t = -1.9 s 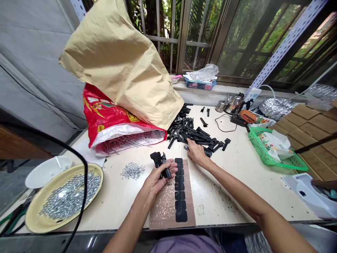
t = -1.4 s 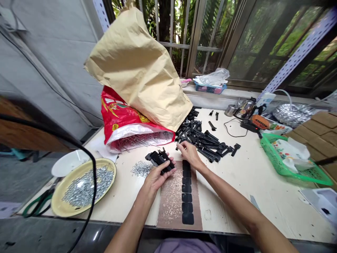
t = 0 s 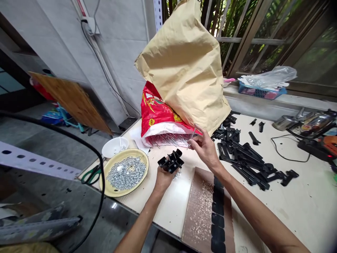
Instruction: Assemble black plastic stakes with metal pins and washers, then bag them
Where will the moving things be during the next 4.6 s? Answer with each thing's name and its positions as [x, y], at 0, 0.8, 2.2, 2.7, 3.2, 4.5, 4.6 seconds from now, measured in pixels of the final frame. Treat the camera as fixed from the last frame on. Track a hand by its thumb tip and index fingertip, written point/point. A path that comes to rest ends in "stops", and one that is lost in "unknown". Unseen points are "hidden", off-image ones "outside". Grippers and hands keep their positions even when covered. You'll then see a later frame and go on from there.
bundle of black plastic stakes: [172, 162] hidden [170, 163] [168, 167] [161, 161] [165, 161] [162, 160]
right hand: [191, 142]/[192, 130] [180, 140]/[180, 142] [186, 155]/[181, 150] [185, 157]/[186, 158] [183, 159]/[183, 160] [188, 150]/[188, 151] [191, 146]/[190, 146]

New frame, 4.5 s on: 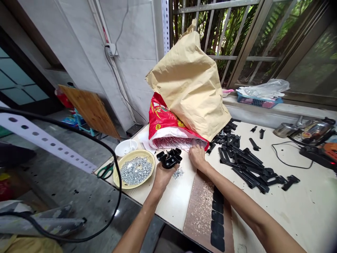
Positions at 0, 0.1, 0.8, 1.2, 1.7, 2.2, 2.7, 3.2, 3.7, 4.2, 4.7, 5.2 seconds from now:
bundle of black plastic stakes: [170, 158] [167, 157] [170, 158] [171, 156] [178, 159] [184, 158] [180, 147] [227, 174] [214, 156] [216, 159] [227, 163] [224, 162]
thin metal pin: hidden hidden hidden hidden [194, 139] [189, 150] hidden hidden hidden hidden hidden hidden
left hand: [179, 165]/[176, 160] [179, 164]/[176, 160] [182, 166]/[180, 161] [182, 165]/[179, 162] [179, 168]/[178, 163] [184, 167]/[186, 162] [193, 160]/[190, 157] [244, 195]/[231, 177] [240, 177]/[229, 169] [215, 161]/[216, 159] [229, 164]/[238, 153] [232, 195]/[249, 192]
right hand: [190, 151]/[190, 152] [193, 147]/[192, 148] [184, 143]/[182, 137] [190, 149]/[192, 149] [198, 140]/[195, 139] [192, 143]/[192, 145] [218, 155]/[214, 141] [257, 195]/[239, 169] [244, 162]/[223, 150] [225, 153]/[222, 147] [242, 146]/[240, 143] unknown

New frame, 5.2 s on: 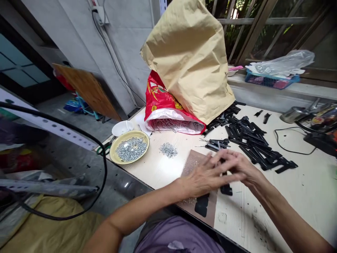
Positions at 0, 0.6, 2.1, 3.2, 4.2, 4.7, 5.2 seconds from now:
black stake with metal pin: hidden [224, 164] [227, 173] [231, 170] [232, 181] [244, 170] [237, 181]
left hand: [217, 175]/[234, 172] [175, 149]/[175, 152] [196, 154]/[196, 152] [199, 155]/[198, 156] [206, 162]/[202, 163] unknown

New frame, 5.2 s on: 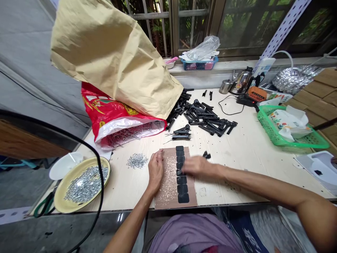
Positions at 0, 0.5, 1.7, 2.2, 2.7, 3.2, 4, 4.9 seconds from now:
black stake with metal pin: [203, 159] [203, 160] [222, 153] stops
small bunch of black stakes with pins: hidden hidden hidden hidden hidden [178, 139] [184, 118] [163, 137]
left hand: [161, 154]/[164, 150] [161, 154]/[164, 149] [152, 156]/[155, 151] [149, 145]/[151, 143] [152, 141]/[154, 142] [158, 144]/[158, 146] [159, 146]/[161, 147] [167, 157]/[172, 156]
right hand: [185, 165]/[183, 166] [185, 167]/[183, 170] [173, 139]/[174, 137] [173, 137]/[168, 133] [174, 136]/[170, 133] [178, 138]/[176, 131] [191, 138]/[189, 137] [166, 101]/[163, 107]

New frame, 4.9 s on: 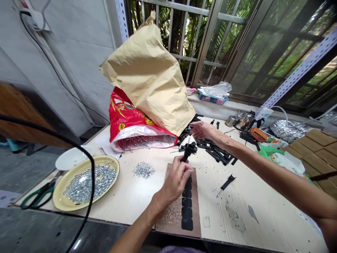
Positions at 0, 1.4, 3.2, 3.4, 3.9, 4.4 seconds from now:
small bunch of black stakes with pins: [188, 152] [186, 151] [188, 195] [199, 185] [195, 177] [201, 180]
left hand: [190, 171]/[193, 171] [189, 165]/[192, 167] [194, 190]/[198, 175] [162, 179]/[165, 170] [157, 177]/[158, 177] [169, 173]/[169, 175]
right hand: [199, 123]/[190, 126] [195, 141]/[182, 134] [182, 169]/[179, 170] [191, 165]/[190, 168] [186, 173]/[183, 172] [180, 176]/[177, 175]

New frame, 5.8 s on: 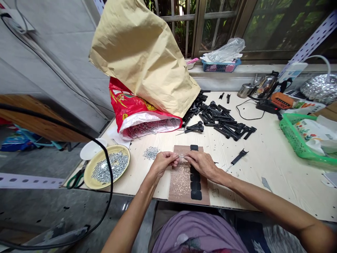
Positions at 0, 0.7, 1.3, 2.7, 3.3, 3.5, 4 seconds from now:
small bunch of black stakes with pins: [203, 162] [215, 159] [214, 162] [222, 155] [224, 152] [231, 159] [273, 169]
left hand: [180, 155]/[178, 159] [184, 155]/[183, 157] [186, 156]/[184, 160] [179, 151]/[180, 148] [180, 152]/[181, 148] [179, 152]/[181, 149] [175, 156]/[177, 152]
right hand: [187, 158]/[185, 159] [190, 157]/[192, 157] [192, 159]/[191, 159] [201, 158]/[200, 161] [201, 159]/[200, 162] [211, 168]/[209, 168] [187, 131]/[187, 131]

